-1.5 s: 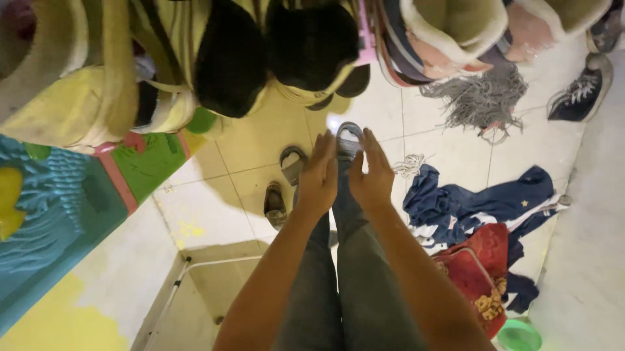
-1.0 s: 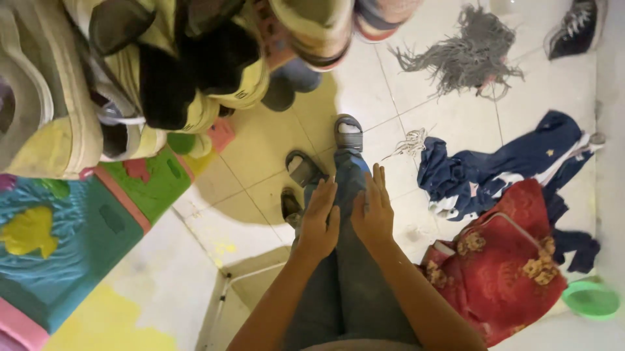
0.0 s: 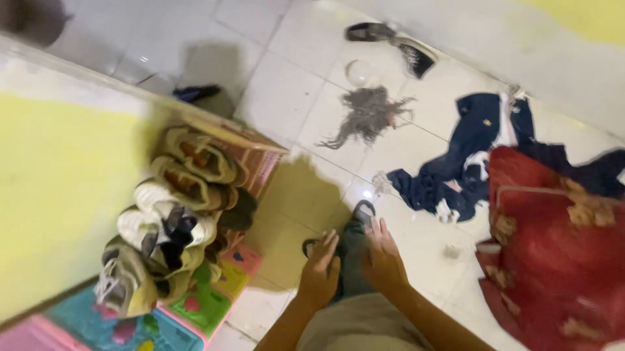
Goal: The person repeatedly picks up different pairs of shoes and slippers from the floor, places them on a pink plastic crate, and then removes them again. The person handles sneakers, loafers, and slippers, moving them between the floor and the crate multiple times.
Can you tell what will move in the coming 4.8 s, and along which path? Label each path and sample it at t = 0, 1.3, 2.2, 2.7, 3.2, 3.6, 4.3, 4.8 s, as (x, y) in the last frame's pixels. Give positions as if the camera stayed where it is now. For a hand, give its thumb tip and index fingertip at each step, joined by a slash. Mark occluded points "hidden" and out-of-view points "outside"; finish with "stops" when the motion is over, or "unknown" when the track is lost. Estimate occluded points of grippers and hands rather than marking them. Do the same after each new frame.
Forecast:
left hand: (334, 256)/(334, 234) (344, 242)/(358, 229) (397, 323)/(415, 314) outside (401, 339)/(407, 343) (362, 321)/(367, 326) (331, 298)/(333, 307) (320, 271)/(320, 277)
right hand: (370, 250)/(368, 226) (373, 272)/(393, 256) outside outside outside (332, 340)/outside (310, 286)/(308, 288) (315, 270)/(316, 275)

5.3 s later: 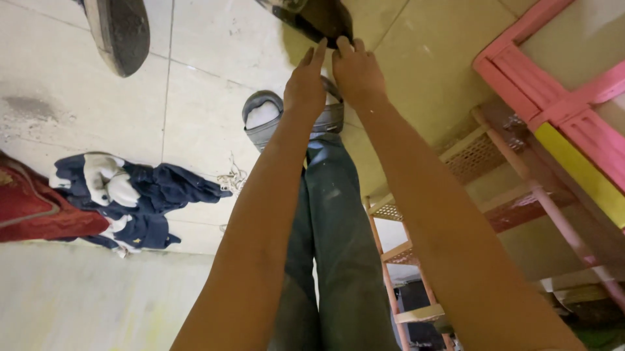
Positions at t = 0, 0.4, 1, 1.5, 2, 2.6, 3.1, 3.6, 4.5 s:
camouflage slip-on loafer: (312, 14) (285, 25) outside outside hidden hidden hidden outside outside
left hand: (311, 82)/(321, 36) (288, 102)/(301, 73) (266, 329)/(284, 306) outside unknown
right hand: (346, 72)/(342, 57) (323, 111)/(316, 103) (311, 350)/(306, 341) outside outside unknown

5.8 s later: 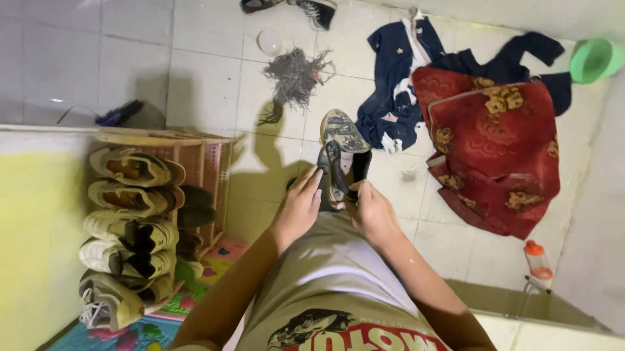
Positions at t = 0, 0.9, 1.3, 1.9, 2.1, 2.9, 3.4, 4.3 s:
camouflage slip-on loafer: (344, 156) (290, 61) (264, 21) outside outside outside outside (272, 13)
camouflage slip-on loafer: (260, 5) (260, 5) (260, 5) (260, 5) (260, 5) (260, 5) (260, 5) (260, 19)
left hand: (318, 192)/(320, 171) (271, 106)/(265, 75) (239, 67)/(239, 34) outside outside (258, 7)/(260, 4) (258, 24)/(258, 16) (252, 28)/(253, 22)
right hand: (345, 204)/(354, 187) (295, 101)/(288, 73) (269, 77)/(271, 51) (260, 3)/outside outside (262, 2)/outside (259, 14)/(264, 12) (258, 26)/(262, 23)

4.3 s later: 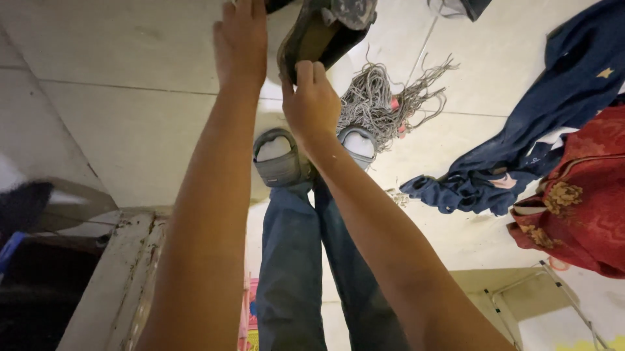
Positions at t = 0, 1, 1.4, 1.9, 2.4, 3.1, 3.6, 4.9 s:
camouflage slip-on loafer: (327, 29) (394, 64) (438, 262) outside hidden hidden hidden outside
camouflage slip-on loafer: (275, 5) (291, 51) (304, 201) outside hidden hidden outside outside
left hand: (251, 31)/(254, 10) (320, 134)/(316, 112) (354, 321)/(341, 292) outside unknown
right hand: (282, 77)/(298, 73) (368, 153)/(380, 133) outside outside unknown

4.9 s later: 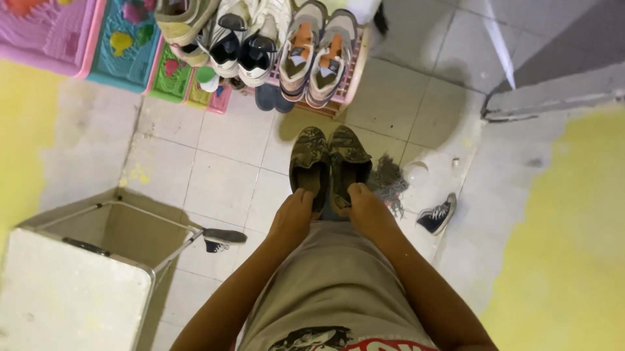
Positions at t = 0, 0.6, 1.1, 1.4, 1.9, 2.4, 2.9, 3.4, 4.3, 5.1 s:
camouflage slip-on loafer: (349, 166) (330, 155) (314, 138) (317, 127) (314, 121) hidden hidden hidden hidden hidden
camouflage slip-on loafer: (310, 166) (296, 155) (286, 133) (289, 123) (298, 114) hidden hidden hidden hidden hidden
left hand: (308, 212)/(311, 197) (297, 201)/(296, 190) (274, 171)/(280, 163) (284, 149)/(287, 141) (298, 125)/(300, 117) (308, 114)/(308, 101) (295, 144)/(294, 129) (253, 184)/(256, 166) (266, 225)/(279, 205) (370, 264)/(384, 251)
right hand: (340, 212)/(351, 195) (318, 199)/(326, 187) (302, 174)/(304, 163) (306, 154)/(308, 145) (315, 130)/(316, 122) (324, 122)/(329, 115) (303, 143)/(310, 130) (279, 186)/(289, 170) (299, 251)/(316, 229) (365, 291)/(397, 290)

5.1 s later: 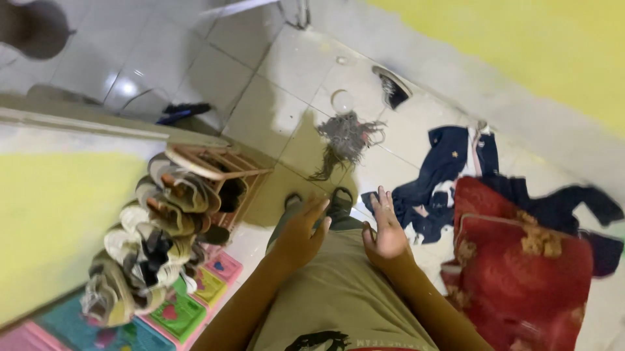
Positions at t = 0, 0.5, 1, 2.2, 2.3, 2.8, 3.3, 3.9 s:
left hand: (328, 220)/(326, 200) (324, 186)/(330, 170) (330, 193)/(341, 183) (440, 267)/(450, 269) (446, 269)/(454, 270) (506, 273)/(508, 277) (541, 343)/(545, 344) outside
right hand: (369, 226)/(374, 195) (356, 217)/(379, 195) (343, 247)/(373, 237) (426, 312)/(445, 325) (433, 313)/(450, 327) (470, 310)/(486, 328) outside outside

